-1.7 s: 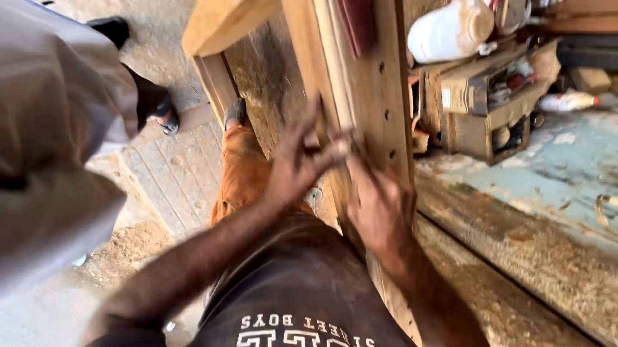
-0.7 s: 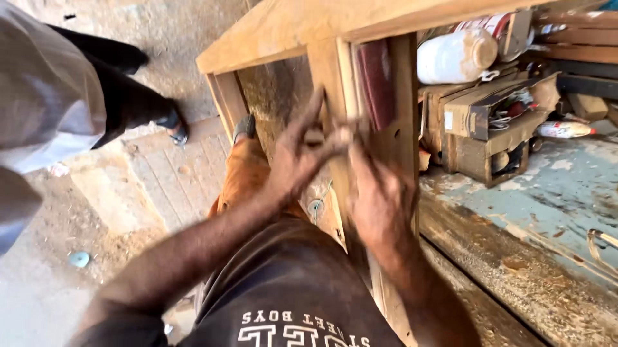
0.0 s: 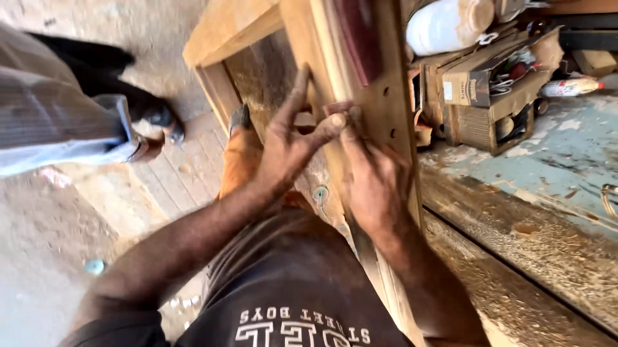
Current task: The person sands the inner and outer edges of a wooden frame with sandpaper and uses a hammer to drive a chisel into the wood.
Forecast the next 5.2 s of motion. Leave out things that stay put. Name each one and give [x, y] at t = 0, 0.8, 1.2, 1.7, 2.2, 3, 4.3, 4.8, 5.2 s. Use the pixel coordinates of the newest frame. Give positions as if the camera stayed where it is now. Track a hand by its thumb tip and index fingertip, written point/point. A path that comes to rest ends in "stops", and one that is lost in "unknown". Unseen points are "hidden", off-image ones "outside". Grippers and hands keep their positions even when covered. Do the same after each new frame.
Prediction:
folded maroon sandpaper: [339, 109] [360, 204] [367, 223] [364, 206] [430, 272] [400, 276] [383, 227] [353, 271] [343, 253]
left hand: [343, 134]/[307, 74] [361, 206]/[327, 147] [366, 227]/[334, 172] [362, 237]/[335, 183] [351, 191]/[357, 149] [355, 140]/[334, 121] [325, 142]/[335, 132] [354, 259]/[352, 235] [344, 233]/[342, 225]
right hand: [354, 155]/[348, 122] [378, 227]/[366, 198] [379, 240]/[372, 216] [379, 245]/[372, 222] [419, 276]/[436, 264] [397, 277]/[407, 269] [383, 236]/[384, 225] [373, 293]/[382, 277] [422, 237]/[431, 222]

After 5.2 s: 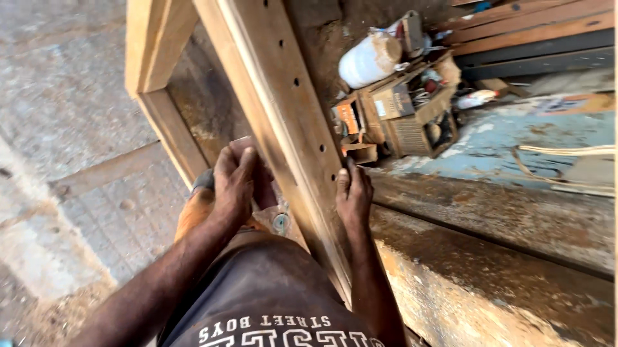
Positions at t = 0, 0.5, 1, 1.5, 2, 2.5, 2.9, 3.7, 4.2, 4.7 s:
folded maroon sandpaper: [257, 175] [241, 182] [288, 190] [287, 159] [290, 169] [277, 123] [279, 128] outside [232, 12] [278, 142]
folded maroon sandpaper: hidden outside outside outside outside outside outside [276, 13] [282, 12] [294, 35]
left hand: [252, 149]/[252, 146] [229, 150]/[232, 149] [270, 160]/[265, 153] [279, 134]/[267, 139] [286, 134]/[270, 139] [268, 96]/[259, 101] [267, 92]/[256, 99] outside outside [267, 97]/[257, 100]
right hand: [343, 170]/[351, 157] [342, 171]/[347, 161] [344, 179]/[344, 179] [346, 178]/[346, 174] [346, 181]/[346, 174] [346, 180]/[345, 175] [337, 150]/[351, 130] [273, 26]/[284, 7] [270, 22]/[281, 4] [296, 50]/[302, 35]

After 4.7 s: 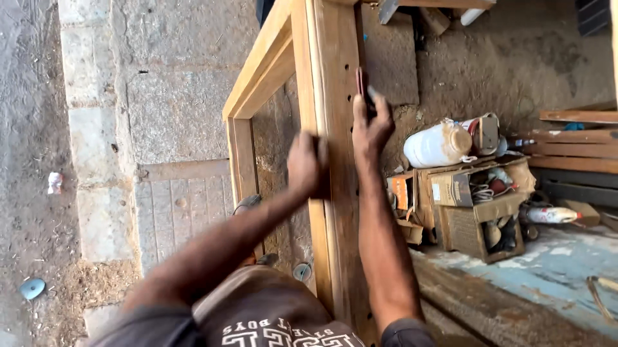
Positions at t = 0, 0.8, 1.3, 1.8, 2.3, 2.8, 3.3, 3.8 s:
folded maroon sandpaper: [322, 172] [323, 185] [320, 101] [320, 101] [321, 170] [326, 246] [328, 206] [324, 192]
folded maroon sandpaper: [363, 89] [395, 241] [390, 237] [389, 232] stops
left hand: [324, 131]/[316, 132] [324, 145]/[317, 143] [323, 74]/[313, 76] [320, 59]/[313, 63] [326, 136]/[316, 138] [333, 205]/[321, 203] [330, 192]/[320, 194] [327, 166]/[317, 167]
right hand: [360, 98]/[369, 89] [387, 243]/[402, 236] [383, 241]/[394, 232] stops

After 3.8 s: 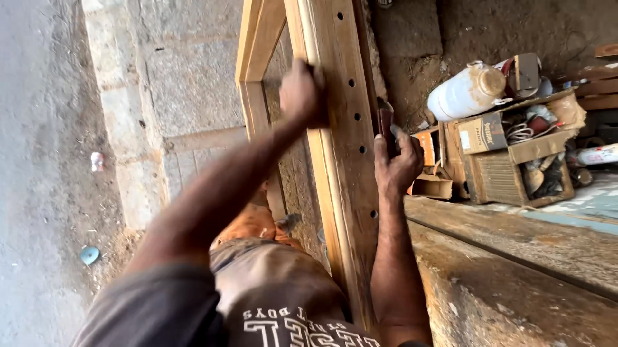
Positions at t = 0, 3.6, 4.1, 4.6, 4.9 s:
folded maroon sandpaper: [318, 101] outside [290, 11] outside outside
folded maroon sandpaper: [385, 127] hidden hidden [341, 148] [341, 148]
left hand: [316, 69]/[308, 75] outside unknown
right hand: [379, 140]/[392, 130] [306, 18]/outside [305, 20]/outside [307, 8]/outside outside

